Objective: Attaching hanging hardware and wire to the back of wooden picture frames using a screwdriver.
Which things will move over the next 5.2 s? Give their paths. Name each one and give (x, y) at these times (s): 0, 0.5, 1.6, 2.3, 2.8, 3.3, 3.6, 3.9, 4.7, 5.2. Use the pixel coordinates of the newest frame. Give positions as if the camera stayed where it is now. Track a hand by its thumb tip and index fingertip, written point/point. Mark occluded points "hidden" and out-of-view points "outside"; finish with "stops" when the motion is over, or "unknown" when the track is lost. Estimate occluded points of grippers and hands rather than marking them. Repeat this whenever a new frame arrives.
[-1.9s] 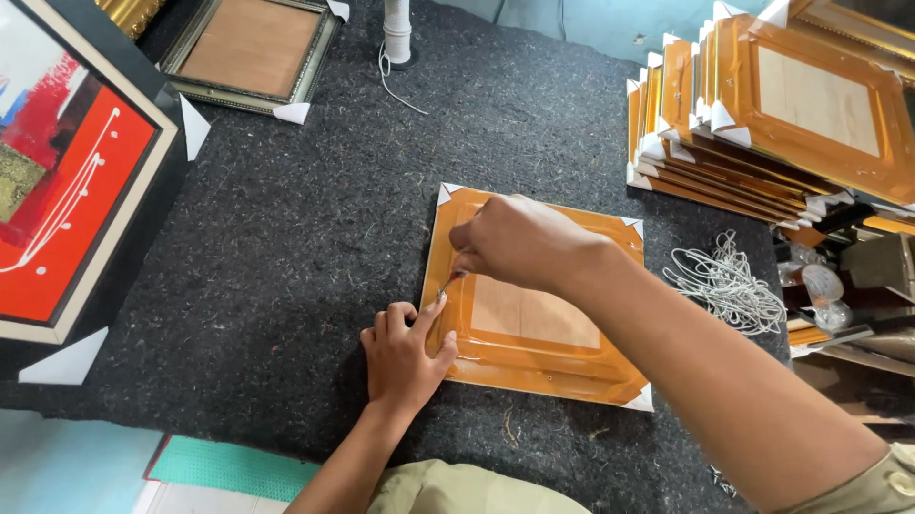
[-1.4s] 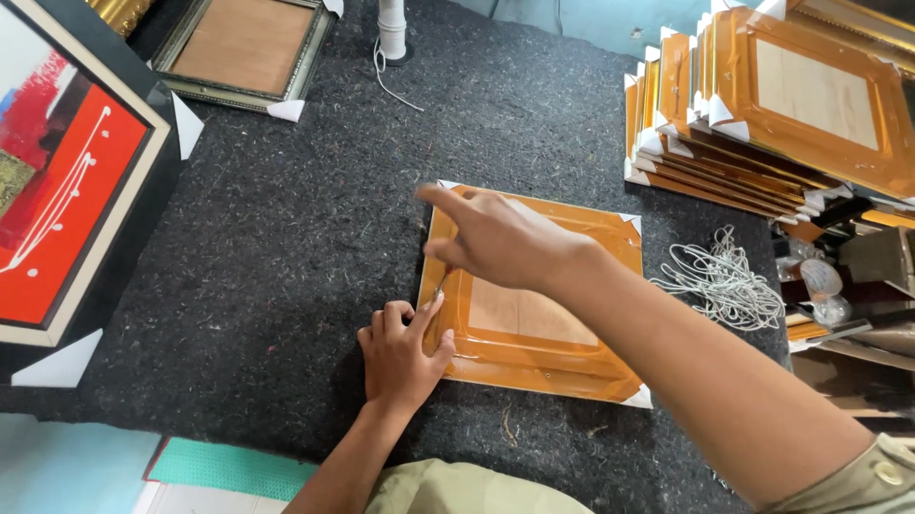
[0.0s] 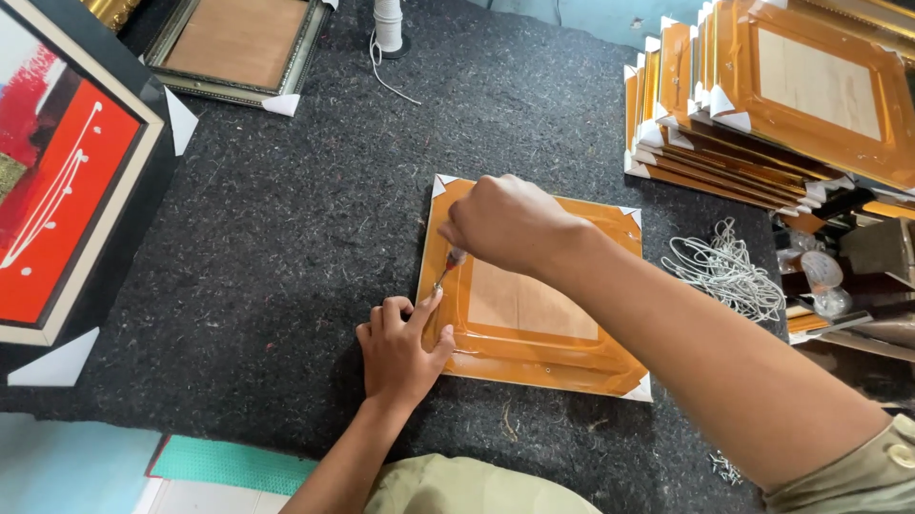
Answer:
right hand: (450, 235)/(475, 234) (449, 278)/(459, 263) (448, 271)/(450, 256) (457, 262)/(459, 259) (440, 223)/(481, 222) (465, 261)/(460, 261) (428, 248)/(442, 190) (438, 246)/(437, 232) (453, 250)/(469, 247) (457, 255)/(450, 271)

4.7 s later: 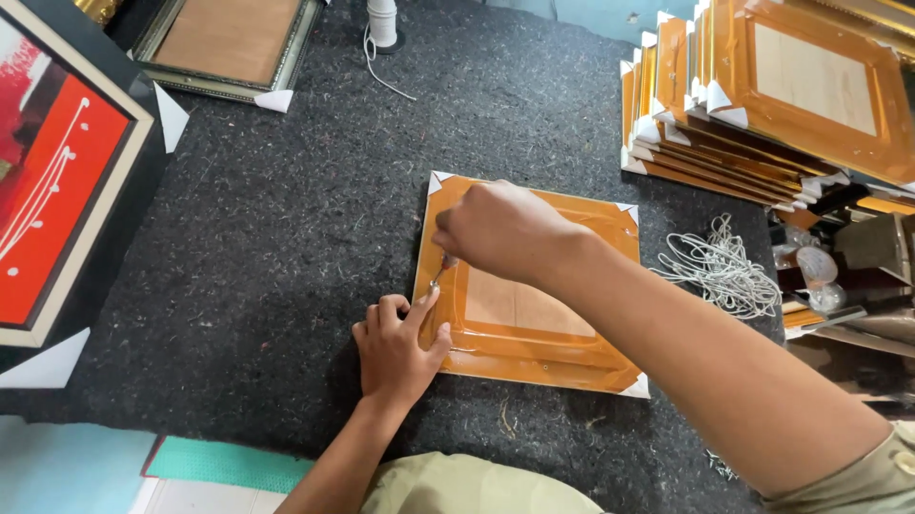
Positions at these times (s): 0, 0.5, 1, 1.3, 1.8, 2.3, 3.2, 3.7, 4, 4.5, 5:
screwdriver with clear and red handle: (448, 263) (447, 260) (445, 259) (449, 259) (454, 254) (448, 260) (471, 279) (506, 292) stops
small metal D-ring hanger: (433, 288) (433, 288) (433, 288) (433, 288) (433, 288) (433, 288) (433, 288) (433, 288) (436, 283) (432, 282) (479, 316)
left hand: (443, 330)/(434, 294) (444, 331)/(432, 293) (440, 330)/(428, 287) (443, 330)/(427, 289) (440, 332)/(426, 286) (442, 330)/(426, 287) (441, 330)/(427, 288) (426, 286)/(430, 264) (436, 282)/(431, 280) (429, 281)/(431, 279) (482, 319)/(484, 302)
right hand: (451, 246)/(467, 243) (455, 251)/(448, 267) (444, 242)/(437, 232) (470, 247)/(470, 254) (460, 213)/(462, 205) (478, 247)/(417, 255) (494, 302)/(474, 275) (507, 328)/(512, 288) (512, 324)/(514, 283) (512, 323)/(515, 286) (486, 319)/(477, 291)

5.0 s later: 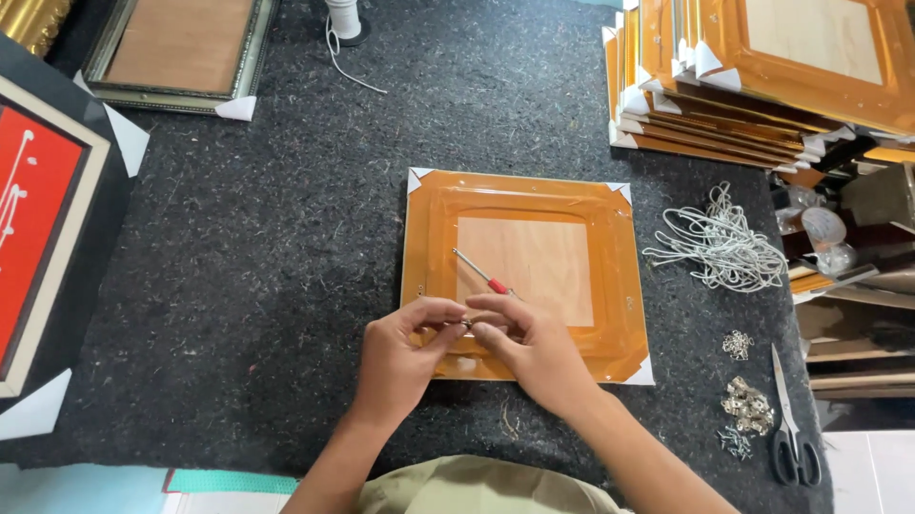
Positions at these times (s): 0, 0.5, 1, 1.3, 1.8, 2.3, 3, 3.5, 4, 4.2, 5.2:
small metal D-ring hanger: (467, 324) (493, 316) (479, 314) (479, 314) (479, 314) (479, 314) (479, 314) (483, 313) (487, 312) (489, 304) (486, 319)
left hand: (469, 330)/(469, 313) (469, 324)/(471, 316) (501, 356)/(504, 357) (556, 390)/(552, 401) (665, 382)/(652, 434) (775, 394)/(761, 423) (741, 377)/(734, 396) (529, 337)/(535, 329) (484, 316)/(495, 299) (490, 315)/(492, 307) (487, 330)/(481, 325)
right hand: (473, 329)/(463, 299) (497, 324)/(492, 311) (510, 371)/(506, 346) (555, 397)/(557, 397) (740, 405)/(736, 401) (814, 437)/(796, 430) (822, 372)/(789, 373) (587, 353)/(580, 348) (518, 317)/(510, 298) (508, 317)/(503, 296) (495, 325)/(499, 313)

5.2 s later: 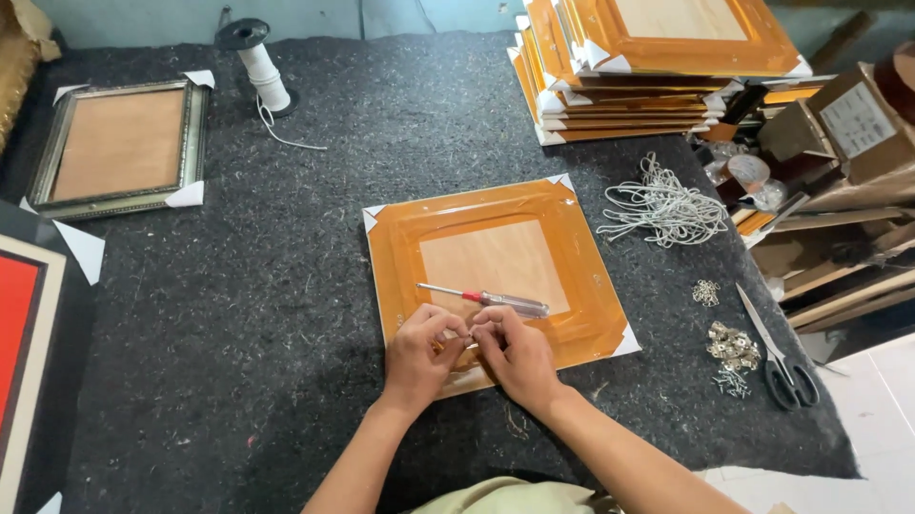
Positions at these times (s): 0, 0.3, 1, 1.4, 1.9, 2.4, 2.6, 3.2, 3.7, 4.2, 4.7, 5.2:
left hand: (471, 340)/(463, 337) (469, 340)/(464, 336) (471, 340)/(464, 338) (471, 341)/(466, 337) (473, 343)/(467, 337) (468, 340)/(458, 335) (464, 336)/(457, 332) (463, 336)/(459, 331) (463, 336)/(462, 328) (467, 341)/(469, 334) (461, 333)/(460, 331) (458, 326)/(460, 327)
right hand: (477, 334)/(477, 321) (476, 336)/(477, 322) (479, 334)/(485, 325) (479, 333)/(490, 329) (483, 333)/(496, 330) (481, 331)/(488, 318) (475, 334)/(481, 318) (471, 334)/(467, 324) (472, 332)/(468, 325) (472, 339)/(478, 327) (475, 338)/(495, 339) (476, 329)/(493, 312)

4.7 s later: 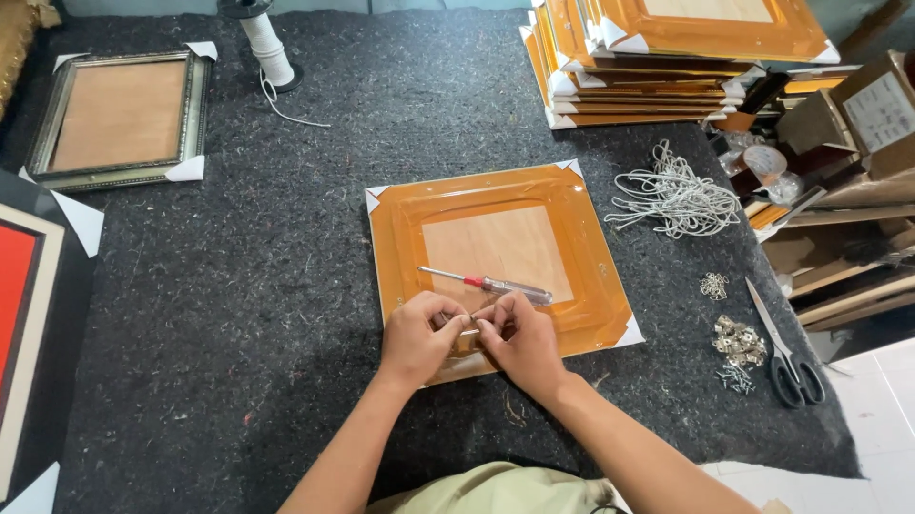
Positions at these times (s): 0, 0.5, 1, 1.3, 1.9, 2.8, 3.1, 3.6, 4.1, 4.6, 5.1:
small metal D-ring hanger: (472, 317) (472, 309) (478, 317) (479, 318) (477, 317) (466, 308) (477, 312) (484, 305) (688, 330) (712, 342) (767, 332)
left hand: (463, 320)/(463, 317) (461, 312)/(463, 313) (466, 322)/(470, 320) (469, 326)/(471, 324) (466, 319)/(466, 320) (455, 315)/(455, 315) (467, 318)/(466, 318) (475, 309)/(474, 313) (684, 331)/(674, 337) (707, 346)/(702, 353) (759, 339)/(760, 345)
right hand: (478, 325)/(498, 327) (479, 315)/(497, 299) (476, 327)/(480, 300) (476, 326)/(485, 302) (476, 325)/(485, 305) (488, 306)/(504, 295) (503, 297)/(510, 289) (663, 307)/(664, 297) (811, 288)/(809, 277) (781, 272)/(771, 263) (812, 272)/(796, 270)

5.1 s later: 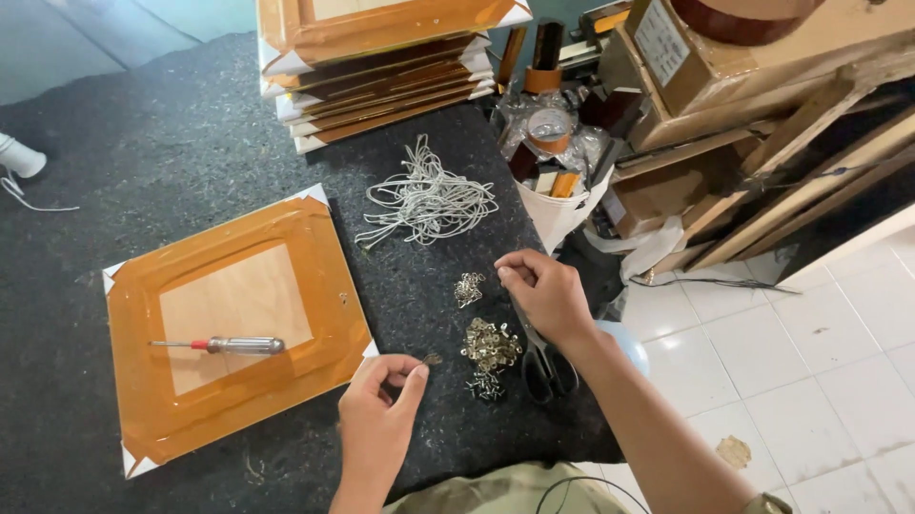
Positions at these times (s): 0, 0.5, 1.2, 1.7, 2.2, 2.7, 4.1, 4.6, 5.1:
orange-taped wooden picture frame: (236, 318) (236, 318) (236, 318) (236, 318) (236, 318) (236, 318) (273, 211) (413, 205) (593, 170)
screwdriver with clear and red handle: (216, 344) (216, 344) (216, 344) (213, 347) (290, 332) (334, 362) (298, 350) hidden hidden
small metal D-ring hanger: (432, 358) (486, 341) hidden hidden hidden hidden hidden hidden hidden
left hand: (420, 369)/(423, 375) (477, 347)/(482, 344) (317, 438)/(341, 447) (170, 440)/(164, 427) (110, 435)/(73, 419) (74, 452)/(56, 430) (18, 315)/(51, 280) unknown
right hand: (505, 273)/(498, 271) (559, 292)/(552, 287) (389, 310)/(385, 309) (198, 374)/(187, 335) (256, 368)/(257, 339) (295, 399)/(304, 365) (358, 205)/(381, 186) (508, 166)/(515, 148) (778, 168)/(791, 153)

